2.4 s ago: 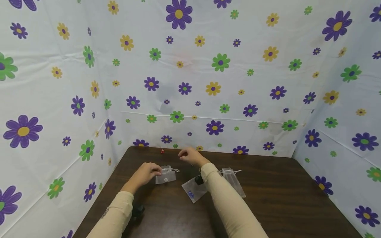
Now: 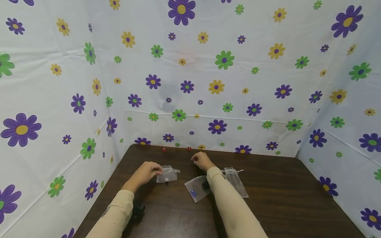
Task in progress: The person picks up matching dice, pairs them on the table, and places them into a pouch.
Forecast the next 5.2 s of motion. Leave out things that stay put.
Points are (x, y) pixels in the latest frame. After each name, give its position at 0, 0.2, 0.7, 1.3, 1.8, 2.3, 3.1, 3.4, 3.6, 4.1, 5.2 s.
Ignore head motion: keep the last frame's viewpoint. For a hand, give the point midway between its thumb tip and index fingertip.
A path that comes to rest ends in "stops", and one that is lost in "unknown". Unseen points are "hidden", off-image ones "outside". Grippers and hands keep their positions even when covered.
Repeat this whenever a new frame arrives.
sheer white drawstring pouch: (167, 175) (167, 174) (168, 174) (168, 174) (168, 174) (168, 175) (166, 174) (167, 174) (168, 174) (166, 167) (162, 171)
white die: (194, 162) (192, 159) (184, 152) (172, 150) (167, 156) (172, 179) (170, 180) (170, 180) (171, 179) hidden (164, 182)
left hand: (161, 175) (161, 174) (161, 175) (162, 174) (162, 174) (162, 174) (156, 171) (153, 173) (152, 172) (150, 166) (147, 163)
right hand: (193, 163) (190, 160) (181, 153) (169, 151) (163, 157) (168, 166) (174, 171) (176, 170) (177, 170) (177, 164) (176, 162)

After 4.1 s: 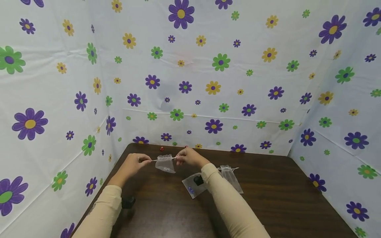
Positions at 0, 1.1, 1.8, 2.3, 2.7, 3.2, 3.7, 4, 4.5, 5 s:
sheer white drawstring pouch: (165, 164) (161, 168) (159, 171) stops
left hand: (149, 163) (146, 160) (143, 163) (142, 162) stops
right hand: (175, 161) (174, 159) (174, 160) (173, 160) (174, 160) (173, 157) (180, 155) (185, 154) (205, 152) (230, 162)

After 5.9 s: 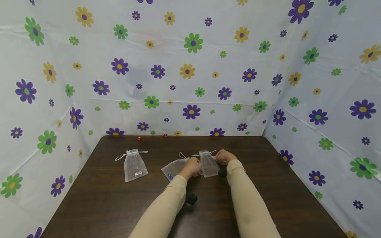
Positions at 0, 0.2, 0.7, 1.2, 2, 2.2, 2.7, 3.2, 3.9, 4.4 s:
empty sheer drawstring pouch: (208, 164) (207, 164) (204, 164) (200, 160) (189, 154) (189, 156) (184, 156) (183, 161) (174, 167) (170, 170)
sheer pouch with blue dice: (174, 169) (174, 169) (174, 169) (165, 165) (166, 169) stops
left hand: (200, 168) (198, 168) (199, 167) (194, 159) (183, 151) (179, 147) (184, 144) (179, 150) (171, 154) (166, 157)
right hand: (214, 160) (215, 161) (208, 162) (203, 159) (196, 154) (195, 154) (190, 155) (188, 157) (188, 157) (192, 156)

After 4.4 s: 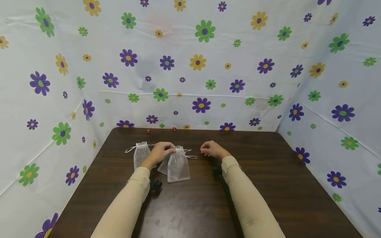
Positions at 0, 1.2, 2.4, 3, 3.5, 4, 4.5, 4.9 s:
empty sheer drawstring pouch: (179, 165) (175, 165) (173, 167) (171, 168) (171, 170) stops
red die: (174, 130) (174, 130) (175, 130) (179, 133) (182, 137) (190, 137) (203, 142) (204, 144)
left hand: (175, 152) (173, 152) (170, 154) (169, 155) stops
right hand: (201, 151) (183, 134) (175, 133) (178, 137) (181, 138) (190, 139) (202, 144) (203, 147)

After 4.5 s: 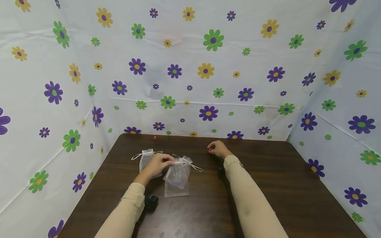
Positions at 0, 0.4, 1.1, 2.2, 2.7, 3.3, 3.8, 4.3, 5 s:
empty sheer drawstring pouch: (177, 178) (176, 180) (176, 180) (173, 181) (168, 182) (160, 181) (153, 181) (149, 182) (148, 184)
left hand: (174, 165) (173, 166) (172, 166) (169, 168) (165, 168) (157, 168) (150, 168) (147, 168) (145, 169)
right hand: (209, 152) (210, 155) (210, 155) (190, 143) (178, 141) (167, 138) (158, 137) (154, 136) (154, 142)

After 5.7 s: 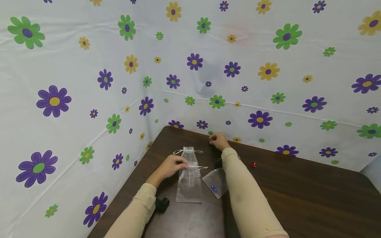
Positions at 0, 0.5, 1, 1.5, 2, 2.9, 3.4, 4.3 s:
empty sheer drawstring pouch: (189, 184) (193, 183) (198, 185) (203, 186) (211, 189) stops
red die: (211, 140) (225, 143) (243, 145) (257, 154) (262, 163) (259, 163) stops
left hand: (188, 168) (191, 167) (196, 169) (202, 170) (208, 172) stops
right hand: (210, 142) (225, 143) (242, 147) (256, 155) (261, 165) (255, 165) stops

